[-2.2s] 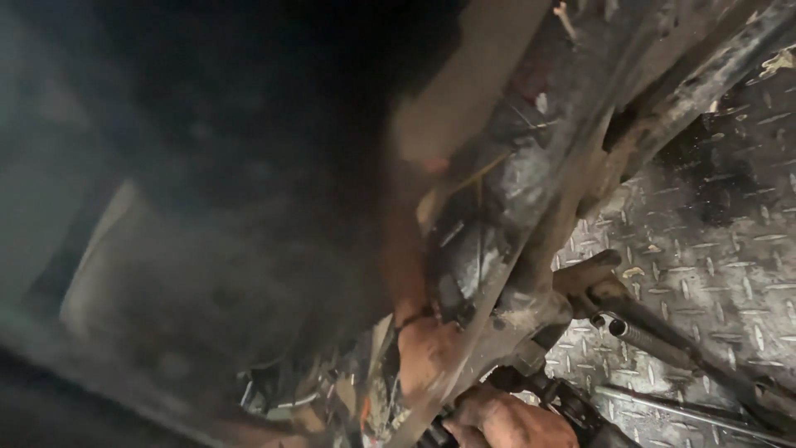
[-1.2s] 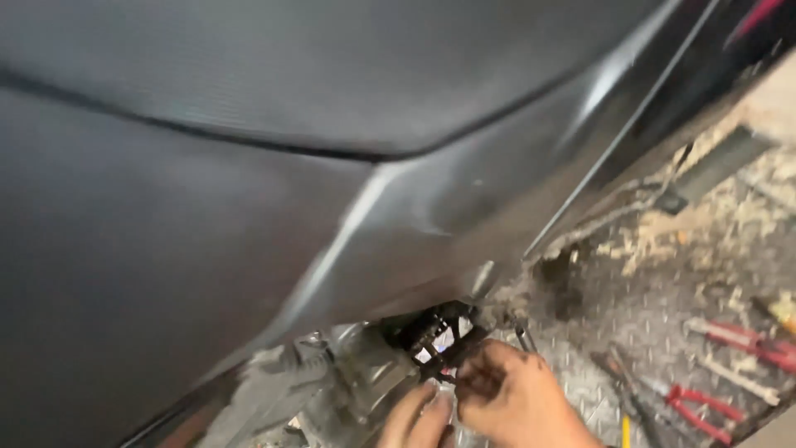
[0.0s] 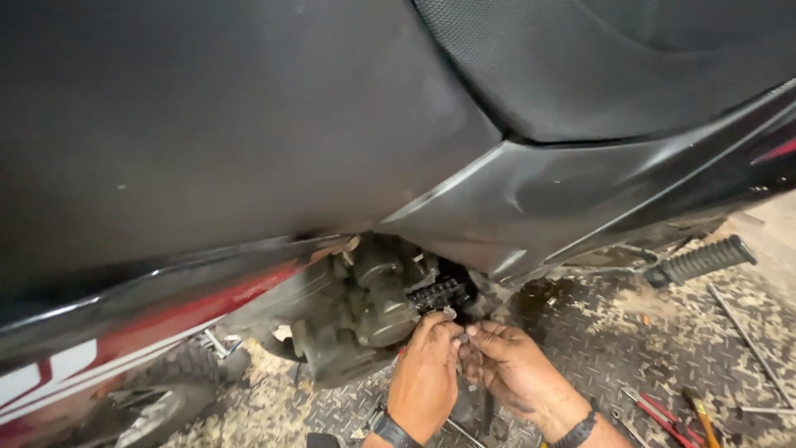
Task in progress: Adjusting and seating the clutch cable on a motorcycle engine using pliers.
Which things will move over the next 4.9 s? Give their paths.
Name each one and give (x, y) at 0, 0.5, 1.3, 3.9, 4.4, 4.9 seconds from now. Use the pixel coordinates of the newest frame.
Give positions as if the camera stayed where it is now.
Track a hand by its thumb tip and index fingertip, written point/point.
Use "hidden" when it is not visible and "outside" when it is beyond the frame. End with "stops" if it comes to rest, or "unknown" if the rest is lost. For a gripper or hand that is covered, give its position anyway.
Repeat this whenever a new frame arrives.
clutch cable end with metal lever: (461, 336) (461, 334) (442, 330) (426, 343) stops
left hand: (452, 346)/(457, 333) (447, 342)/(452, 327) (437, 358)/(442, 345) (439, 362)/(428, 364) (436, 364)/(426, 358) (432, 364)/(428, 366)
right hand: (467, 333)/(462, 339) (464, 347)/(469, 327) (463, 351)/(465, 339) unknown

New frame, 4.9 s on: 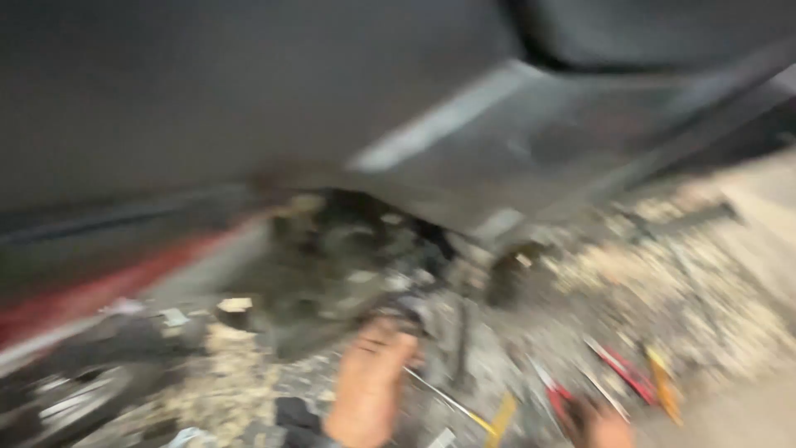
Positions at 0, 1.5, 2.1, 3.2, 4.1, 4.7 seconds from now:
clutch cable end with metal lever: (404, 322) (402, 329) (390, 330) (415, 334) (421, 324) (424, 323)
left hand: (415, 341)/(411, 343) (408, 345)/(391, 326) (386, 342)/(383, 325) (420, 353)/(402, 337) (434, 346)/(416, 331) (441, 345)/(430, 319)
right hand: (556, 421)/(558, 416) (485, 403)/(468, 355) (419, 365)/(404, 338) (542, 409)/(537, 392) (570, 394)/(580, 371) (576, 419)/(574, 401)

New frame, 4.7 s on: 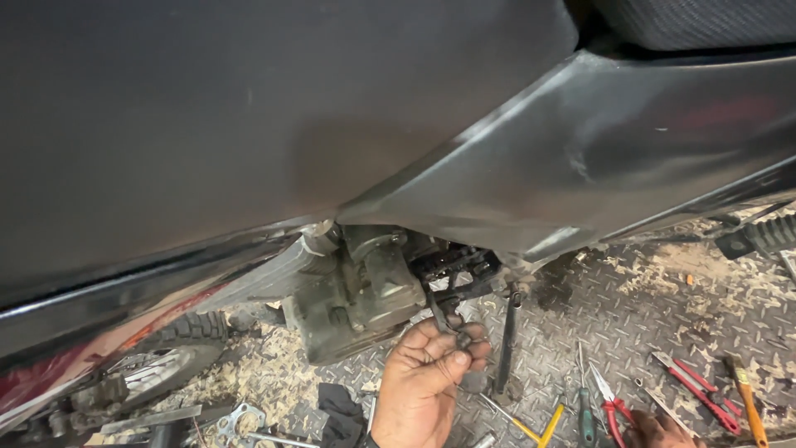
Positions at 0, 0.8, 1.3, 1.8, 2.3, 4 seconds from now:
red-handled needle-nose pliers: (612, 404) hidden hidden hidden (465, 424) (452, 420)
left hand: (469, 357)/(459, 327) (464, 354)/(454, 325) (455, 360)/(436, 342) (454, 364)/(445, 339) (450, 361)/(432, 344) (454, 363)/(429, 348)

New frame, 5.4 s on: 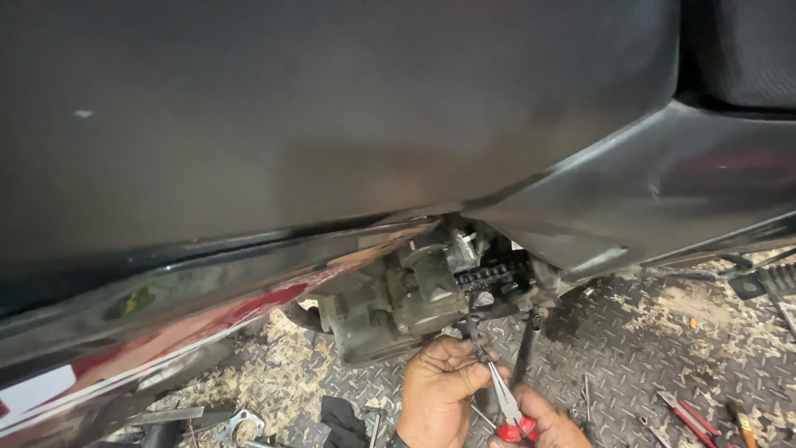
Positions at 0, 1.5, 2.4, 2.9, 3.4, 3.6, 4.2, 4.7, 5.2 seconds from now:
red-handled needle-nose pliers: (511, 416) hidden (531, 368) (548, 410) (563, 446) (565, 431) (540, 388) (535, 369) (541, 367)
clutch cable end with metal lever: (478, 345) (474, 346) (471, 348) (468, 352) (454, 365) (457, 365) (464, 363) (462, 361) (470, 364)
left hand: (491, 372)/(470, 353) (488, 371)/(469, 351) (489, 375)/(465, 360) (466, 371)/(460, 342) (452, 375)/(452, 359) (455, 376)/(456, 360) (458, 379)/(459, 361) (466, 373)/(466, 357) (471, 372)/(470, 359)

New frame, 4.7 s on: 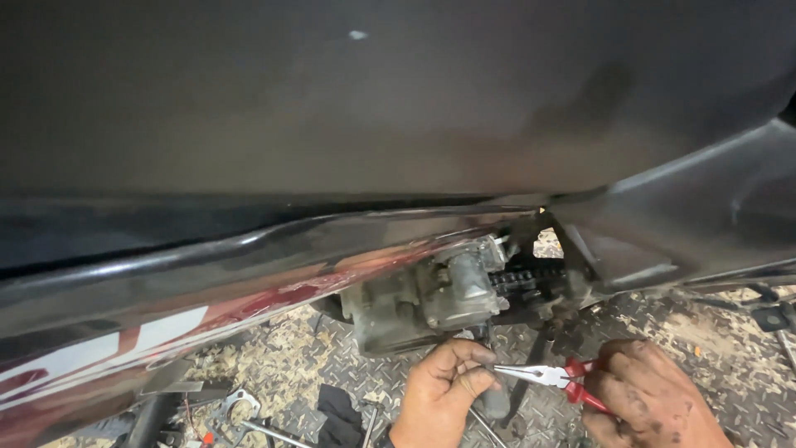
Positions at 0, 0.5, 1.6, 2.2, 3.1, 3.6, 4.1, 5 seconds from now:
red-handled needle-nose pliers: (560, 377) (566, 376) (572, 380) (578, 375) stops
right hand: (576, 407)/(583, 383) (581, 407)/(586, 378) (587, 408)/(587, 378) (599, 400)/(610, 387) (602, 401)/(616, 393) (607, 393)/(616, 391) (605, 395)/(610, 384) (601, 395)/(607, 383)

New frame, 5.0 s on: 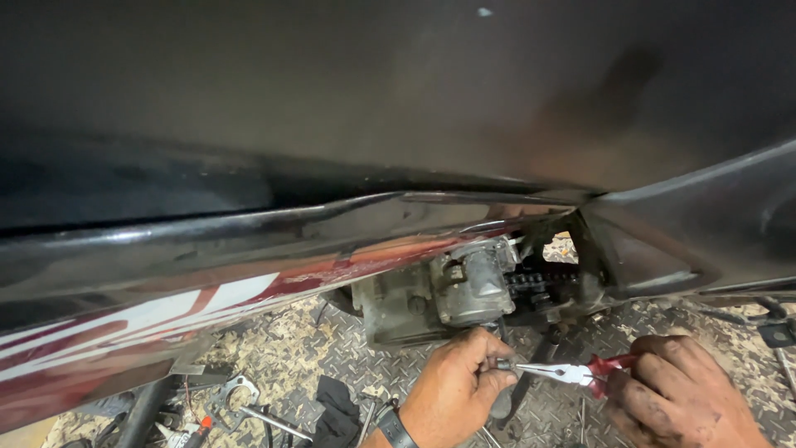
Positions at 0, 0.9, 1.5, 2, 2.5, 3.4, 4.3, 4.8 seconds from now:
left hand: (511, 375)/(507, 356) (511, 376)/(507, 358) (497, 370)/(503, 351) (507, 373)/(501, 363) (509, 373)/(504, 363) (504, 371)/(487, 375) (505, 371)/(485, 379) (500, 370)/(479, 379)
right hand: (605, 395)/(612, 384) (612, 391)/(615, 389) (609, 395)/(613, 376) (601, 396)/(610, 380) (595, 399)/(604, 387) (603, 400)/(618, 404) (599, 397)/(629, 415) (599, 410)/(621, 406)

